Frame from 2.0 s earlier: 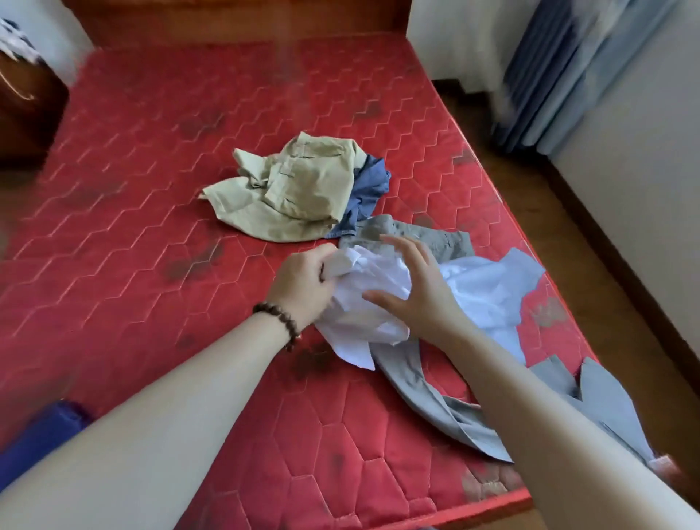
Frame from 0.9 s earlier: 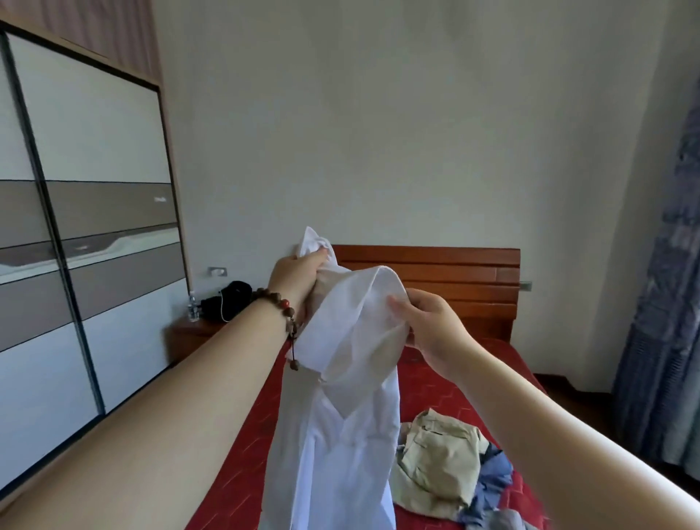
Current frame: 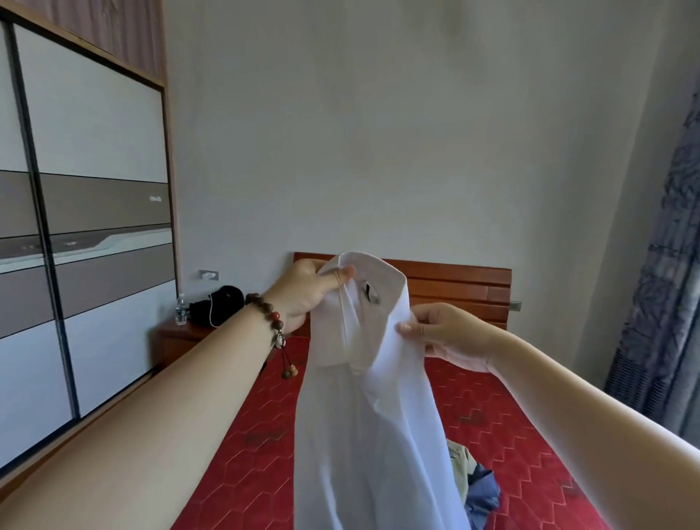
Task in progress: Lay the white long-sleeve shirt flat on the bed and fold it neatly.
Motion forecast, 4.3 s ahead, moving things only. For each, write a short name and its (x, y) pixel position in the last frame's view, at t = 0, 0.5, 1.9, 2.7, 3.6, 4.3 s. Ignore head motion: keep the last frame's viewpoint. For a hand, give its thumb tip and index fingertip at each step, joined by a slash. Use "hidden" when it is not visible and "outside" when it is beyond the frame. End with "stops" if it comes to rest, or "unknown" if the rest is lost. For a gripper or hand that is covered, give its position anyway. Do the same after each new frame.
white long-sleeve shirt: (370, 410) (399, 380) (378, 406) (379, 404) (375, 386) (365, 395)
left hand: (355, 271)/(356, 281) (363, 293)/(357, 299) (352, 267)/(340, 293) (344, 301)/(312, 304) (373, 269)/(354, 285) (384, 290)/(381, 297)
right hand: (393, 323)/(384, 330) (409, 206)/(436, 219) (419, 281)/(421, 279) (426, 284)/(430, 296) (395, 270)/(415, 291) (408, 284)/(399, 257)

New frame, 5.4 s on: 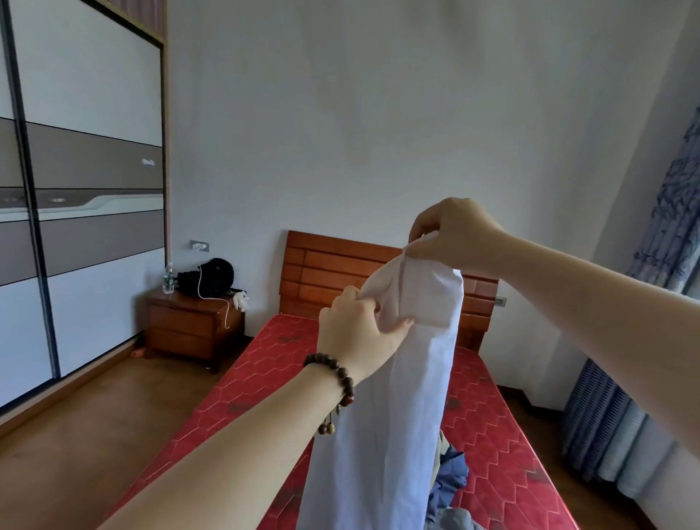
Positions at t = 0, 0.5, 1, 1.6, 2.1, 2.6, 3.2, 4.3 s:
white long-sleeve shirt: (388, 404) (398, 407) (389, 403) (391, 392) (400, 401) (394, 388) (338, 362) outside
left hand: (413, 312)/(383, 312) (388, 325)/(382, 330) (361, 308)/(333, 329) (362, 346)/(357, 352) (360, 430)/(329, 451) (262, 334)/(264, 332) (227, 262)/(213, 285) outside
right hand: (408, 246)/(411, 250) (452, 256)/(456, 258) (442, 259)/(439, 255) (432, 224)/(427, 226) (452, 228)/(448, 227) (486, 246)/(485, 247) (443, 236)/(453, 241) (452, 499)/(495, 508)

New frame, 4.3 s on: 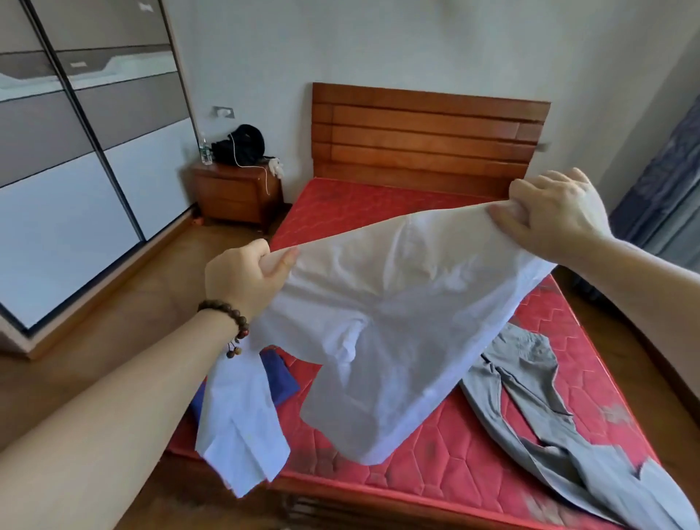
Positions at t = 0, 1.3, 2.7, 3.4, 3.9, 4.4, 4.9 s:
white long-sleeve shirt: (388, 322) (378, 356) (379, 361) (376, 370) (377, 369) (378, 365) (376, 353)
left hand: (294, 251)/(256, 274) (324, 303)/(315, 303) (375, 339)/(369, 324) (356, 382)/(348, 362) (348, 423)/(344, 404) (315, 394)/(306, 373) (274, 366)/(277, 366)
right hand: (494, 204)/(523, 214) (399, 282)/(406, 279) (382, 339)/(386, 327) (394, 385)/(399, 373) (391, 434)/(395, 416) (399, 433)/(403, 412) (326, 373)/(323, 356)

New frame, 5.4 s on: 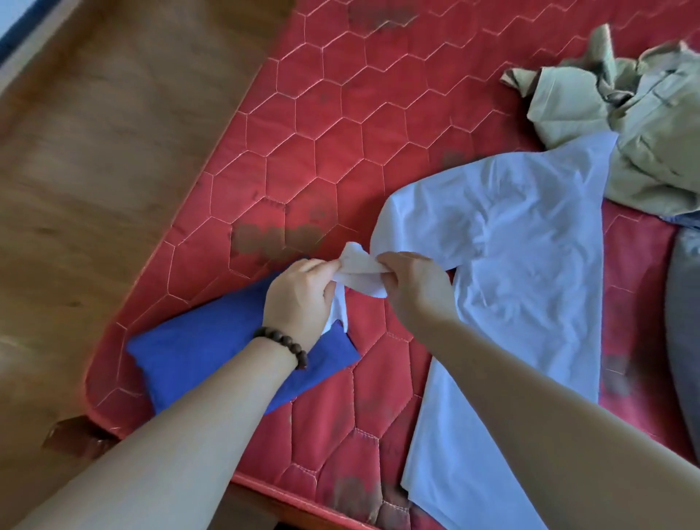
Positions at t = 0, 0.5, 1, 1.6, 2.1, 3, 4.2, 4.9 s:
white long-sleeve shirt: (520, 301) (523, 297) (533, 294) (510, 280) (507, 266) (522, 276) (521, 291) (516, 260)
left hand: (322, 278)/(334, 264) (308, 248)/(318, 234) (277, 221)/(278, 221) (234, 273)/(222, 258) (245, 216)/(220, 231) (341, 255)/(319, 219) (498, 181)/(490, 207) (214, 228)/(214, 243)
right hand: (390, 269)/(379, 265) (639, 212)/(619, 204) (372, 282)/(392, 223) (351, 262)/(348, 228) (343, 225)/(347, 193) (407, 219)/(437, 196) (483, 213)/(472, 191) (367, 258)/(371, 218)

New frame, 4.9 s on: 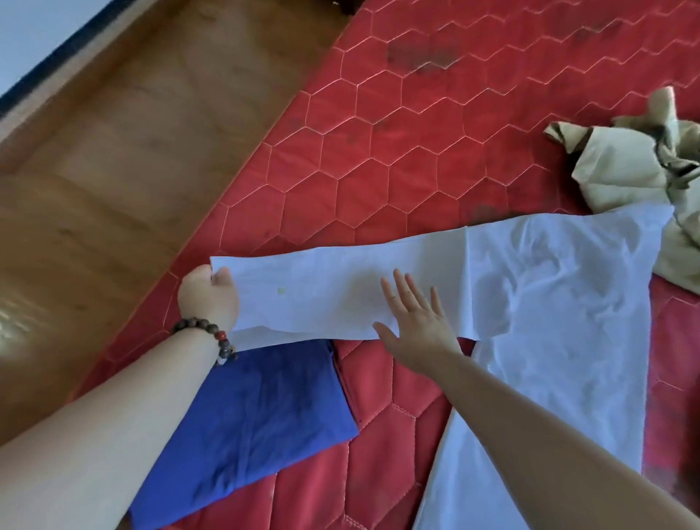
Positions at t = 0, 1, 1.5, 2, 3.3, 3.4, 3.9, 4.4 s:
white long-sleeve shirt: (547, 344) (505, 341) (548, 340) (542, 352) (555, 362) (559, 368) (585, 364) (573, 408)
left hand: (216, 273)/(212, 292) (194, 318)/(181, 294) (396, 298)/(397, 272) (502, 283)/(502, 246) (492, 284)/(495, 249) (493, 283)/(496, 248) (520, 352)/(532, 328) (502, 443)/(512, 401)
right hand: (377, 319)/(386, 275) (333, 322)/(325, 288) (402, 289)/(399, 261) (507, 290)/(510, 259) (546, 316)/(556, 289) (598, 331)/(615, 309) (488, 366)/(514, 336) (535, 452)/(536, 412)

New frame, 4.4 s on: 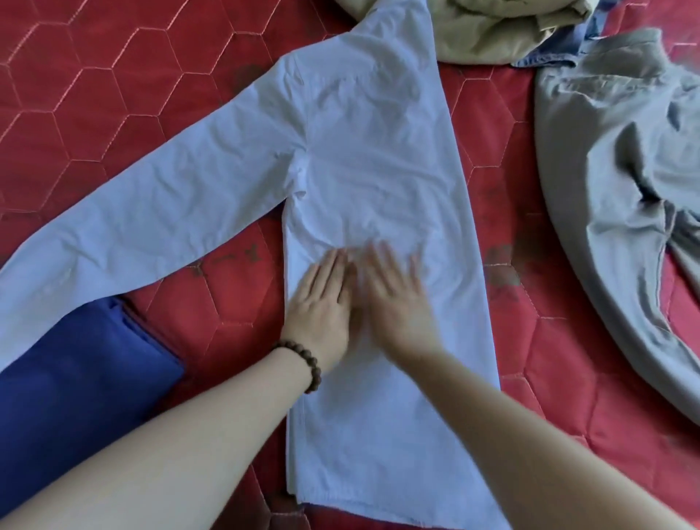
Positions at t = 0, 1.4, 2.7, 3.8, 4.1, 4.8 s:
white long-sleeve shirt: (372, 229) (365, 265) (355, 225) (378, 220) (366, 223) (378, 211)
left hand: (351, 301)/(347, 257) (125, 350)/(88, 301) (196, 233)/(154, 192) (339, 208)/(312, 169) (340, 209)/(311, 170) (356, 210)/(316, 175)
right hand: (376, 291)/(370, 256) (290, 389)/(292, 336) (359, 122)/(312, 57) (364, 165)/(359, 128) (332, 154)/(326, 120) (372, 116)/(402, 119)

